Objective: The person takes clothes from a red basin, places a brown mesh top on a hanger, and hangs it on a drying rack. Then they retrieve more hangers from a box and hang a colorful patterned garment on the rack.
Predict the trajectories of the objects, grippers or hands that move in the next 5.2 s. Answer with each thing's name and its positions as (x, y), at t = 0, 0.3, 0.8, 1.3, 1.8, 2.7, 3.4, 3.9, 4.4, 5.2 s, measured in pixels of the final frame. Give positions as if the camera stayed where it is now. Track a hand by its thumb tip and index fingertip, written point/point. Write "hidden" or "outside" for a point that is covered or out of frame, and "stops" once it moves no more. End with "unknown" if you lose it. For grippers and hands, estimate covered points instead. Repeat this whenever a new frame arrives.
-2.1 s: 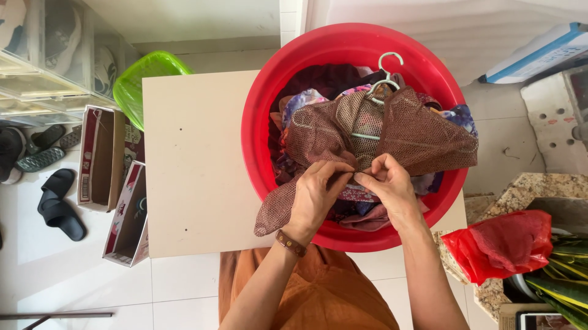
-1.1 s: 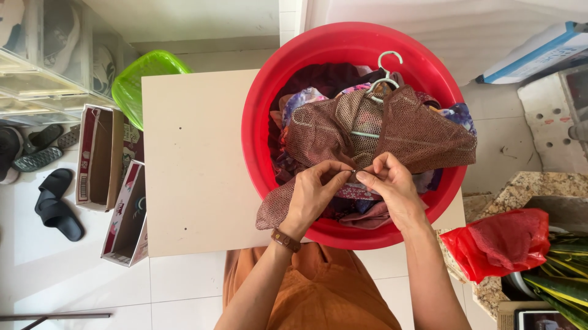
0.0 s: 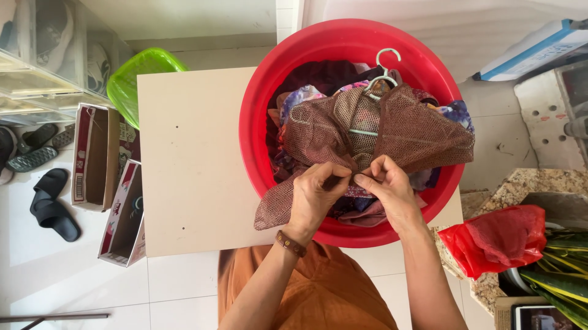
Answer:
brown mesh top: (366, 140) (365, 139) (364, 140) (365, 138) (365, 138) (364, 138) (363, 139) (366, 128) (377, 115) (424, 80)
pale green plastic hanger: (379, 88) (379, 88) (379, 88) (379, 88) (379, 88) (379, 88) (379, 88) (379, 88) (401, 34) outside
left hand: (348, 178)/(349, 177) (343, 175)/(343, 172) (347, 178)/(347, 175) (346, 179)/(350, 172) (345, 173)/(340, 163) (350, 171)/(343, 172) (350, 174)/(340, 175) (342, 166)/(337, 167) (323, 92)/(325, 73) (352, 29)/outside
right hand: (354, 178)/(375, 176) (355, 177)/(375, 177) (355, 178)/(372, 177) (359, 179)/(366, 171) (356, 180)/(357, 173) (356, 175)/(378, 177) (357, 177)/(379, 180) (381, 163)/(388, 156) (407, 68)/(409, 60) outside

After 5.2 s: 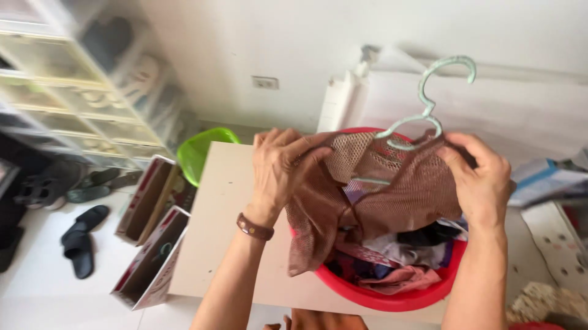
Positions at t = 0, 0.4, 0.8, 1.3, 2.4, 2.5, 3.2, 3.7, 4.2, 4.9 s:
brown mesh top: (377, 188) (174, 236) outside outside (48, 323) (38, 327) (57, 314) outside (72, 327) outside
pale green plastic hanger: (409, 134) (169, 139) outside outside outside outside outside outside outside outside
left hand: (329, 152)/(329, 134) (44, 190)/(21, 179) outside outside outside outside outside outside outside outside
right hand: (443, 151)/(450, 137) (273, 129)/(262, 108) (96, 198)/(82, 188) (74, 224)/(112, 211) (89, 156)/(90, 151) (129, 149)/(123, 141) (181, 143)/(179, 135) (64, 254)/(37, 224) (60, 239)/(18, 231) (17, 312)/outside

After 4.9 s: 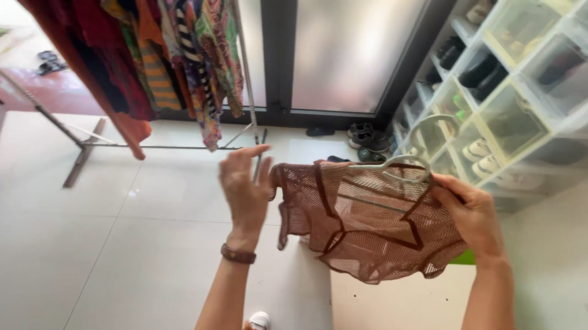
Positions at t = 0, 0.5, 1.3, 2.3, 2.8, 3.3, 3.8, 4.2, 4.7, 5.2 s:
brown mesh top: (369, 218) (258, 204) (33, 187) outside outside outside outside outside outside outside
pale green plastic hanger: (404, 171) (295, 150) (126, 128) outside outside outside outside outside outside outside
left hand: (274, 157)/(269, 144) (208, 173)/(197, 163) outside outside outside outside outside outside outside outside
right hand: (434, 194)/(430, 171) (305, 169)/(298, 152) (53, 137)/(40, 127) outside outside outside outside outside outside outside

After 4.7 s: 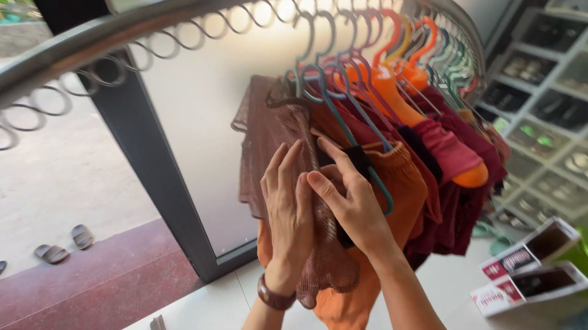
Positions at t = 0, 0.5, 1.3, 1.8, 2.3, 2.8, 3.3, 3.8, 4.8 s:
brown mesh top: (292, 183) (393, 187) hidden hidden hidden hidden hidden hidden hidden
white Omachi cardboard box: (533, 291) (533, 291) (533, 291) (533, 291) (533, 291) (533, 291) (533, 291) (503, 262) (506, 263)
left hand: (306, 175)/(300, 142) (528, 283)/(546, 265) outside outside outside outside (521, 259)/(514, 248) (506, 264)/(495, 249) (504, 266)/(499, 260)
right hand: (313, 175)/(318, 141) (539, 276)/(542, 243) outside outside outside outside (539, 258)/(538, 248) (528, 260)/(529, 250) (535, 248)/(535, 252)

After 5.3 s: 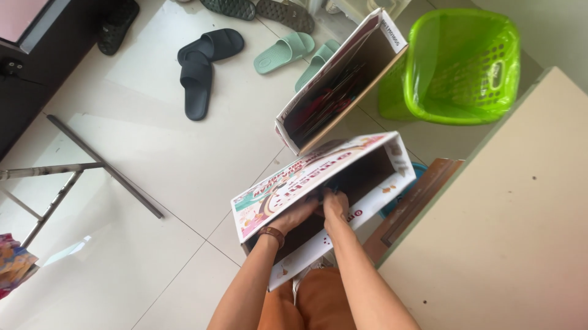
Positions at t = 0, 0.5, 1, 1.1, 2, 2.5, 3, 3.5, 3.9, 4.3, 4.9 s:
white Omachi cardboard box: (322, 206) (341, 206) (391, 241) (397, 245) (395, 233) (390, 227) (393, 215) (392, 202) (392, 202) (382, 204) (368, 214)
bunch of blue and green hangers: (329, 191) (338, 184) (353, 188) (355, 186) (459, 220) (551, 249) (497, 212) (513, 213) (529, 223) stops
bunch of silver wire hangers: hidden hidden hidden hidden hidden hidden (363, 191) (363, 191) (363, 181) (353, 177) (383, 197)
left hand: (312, 209)/(305, 193) (325, 215)/(327, 197) (355, 187)/(363, 158) (358, 189)/(367, 161) (357, 183)/(366, 155) (362, 181)/(368, 154) (370, 180)/(375, 150) (370, 172)/(374, 141) (370, 177)/(370, 144) (360, 179)/(370, 147) (351, 174)/(365, 152)
right hand: (320, 187)/(324, 195) (337, 196)/(337, 201) (362, 198)/(360, 207) (370, 202)/(363, 213) outside outside (480, 193)/(476, 208) (478, 190)/(491, 198) (355, 193)/(353, 202) (346, 198)/(338, 203) (396, 224)/(382, 234)

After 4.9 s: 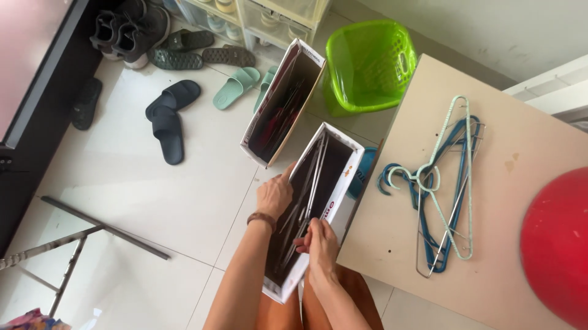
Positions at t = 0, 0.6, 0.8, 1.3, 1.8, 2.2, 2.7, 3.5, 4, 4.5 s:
white Omachi cardboard box: (312, 211) (293, 206) (282, 211) (313, 170) (327, 155) stops
bunch of silver wire hangers: (308, 197) (351, 178) (380, 163) (377, 166) (511, 167) outside outside outside outside outside
left hand: (283, 183)/(291, 161) (271, 182)/(276, 166) (263, 188)/(265, 171) (288, 164)/(294, 150) (408, 211)/(396, 188) (523, 251)/(523, 232) (560, 235)/(555, 221) (504, 198)/(491, 184) (514, 211)/(498, 180) outside
right hand: (314, 220)/(305, 231) (369, 240)/(352, 257) (389, 227)/(376, 245) (387, 199)/(372, 211) (505, 193)/(471, 203) outside outside outside outside outside

